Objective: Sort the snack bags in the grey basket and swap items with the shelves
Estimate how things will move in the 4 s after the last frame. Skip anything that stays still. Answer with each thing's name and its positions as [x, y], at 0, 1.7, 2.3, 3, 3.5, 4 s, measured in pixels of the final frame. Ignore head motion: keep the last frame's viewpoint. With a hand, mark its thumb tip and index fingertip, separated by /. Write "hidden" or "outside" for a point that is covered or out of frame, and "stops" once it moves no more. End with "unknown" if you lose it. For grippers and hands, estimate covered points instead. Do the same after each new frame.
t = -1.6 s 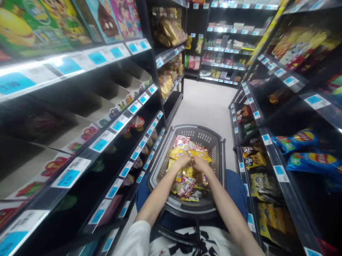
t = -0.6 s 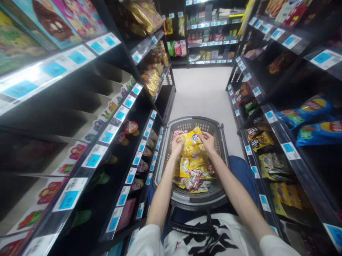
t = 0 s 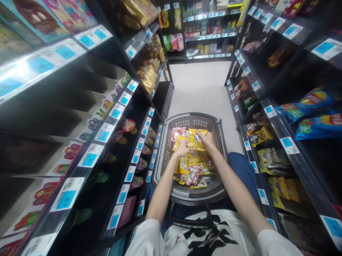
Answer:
yellow snack bag: [198, 139] [202, 133] stops
yellow snack bag: [183, 144] [186, 141] [187, 135] [186, 135] stops
left hand: [197, 147]/[195, 143] [186, 137]/[182, 131] [192, 143]/[185, 128] [191, 142]/[186, 128] stops
right hand: [197, 128]/[198, 131] [203, 125]/[203, 130] [200, 127]/[202, 129] [208, 124]/[203, 130] [210, 124]/[205, 130] [211, 124]/[206, 130]

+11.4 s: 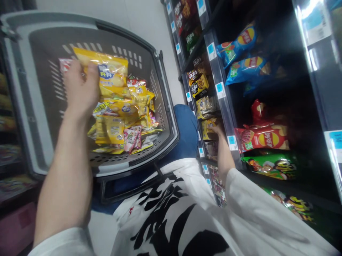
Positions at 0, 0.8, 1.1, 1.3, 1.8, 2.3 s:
yellow snack bag: [104, 73] [112, 76] [112, 77] [113, 77] [115, 78] [133, 92]
left hand: [98, 62]/[97, 78] [108, 68]/[99, 83] [109, 68]/[99, 83] [107, 70]/[98, 85] [109, 69]/[105, 73] [121, 79]/[126, 84]

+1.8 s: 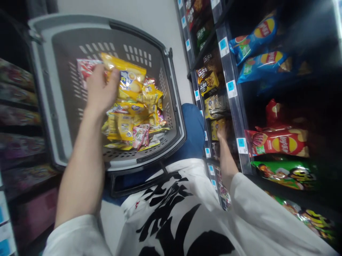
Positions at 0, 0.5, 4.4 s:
yellow snack bag: [126, 78] [146, 91] [220, 129]
left hand: [120, 69]/[117, 73] [131, 78]/[135, 83] [133, 110]/[132, 108]

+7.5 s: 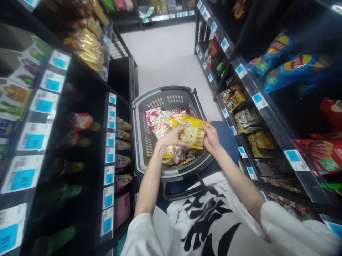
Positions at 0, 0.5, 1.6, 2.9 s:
left hand: [190, 149]/[192, 133] [192, 136]/[190, 121] [188, 137]/[186, 113] [183, 122]/[188, 125]
right hand: [202, 122]/[201, 124] [197, 125]/[196, 127] [194, 126]/[194, 126] [193, 129]/[194, 127]

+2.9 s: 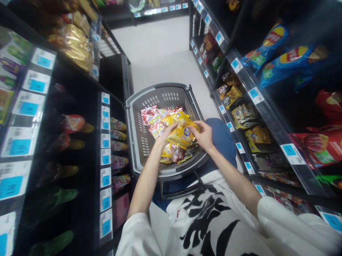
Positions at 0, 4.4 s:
yellow snack bag: [183, 132] [245, 139]
left hand: [179, 120]/[184, 122] [174, 136]/[175, 133]

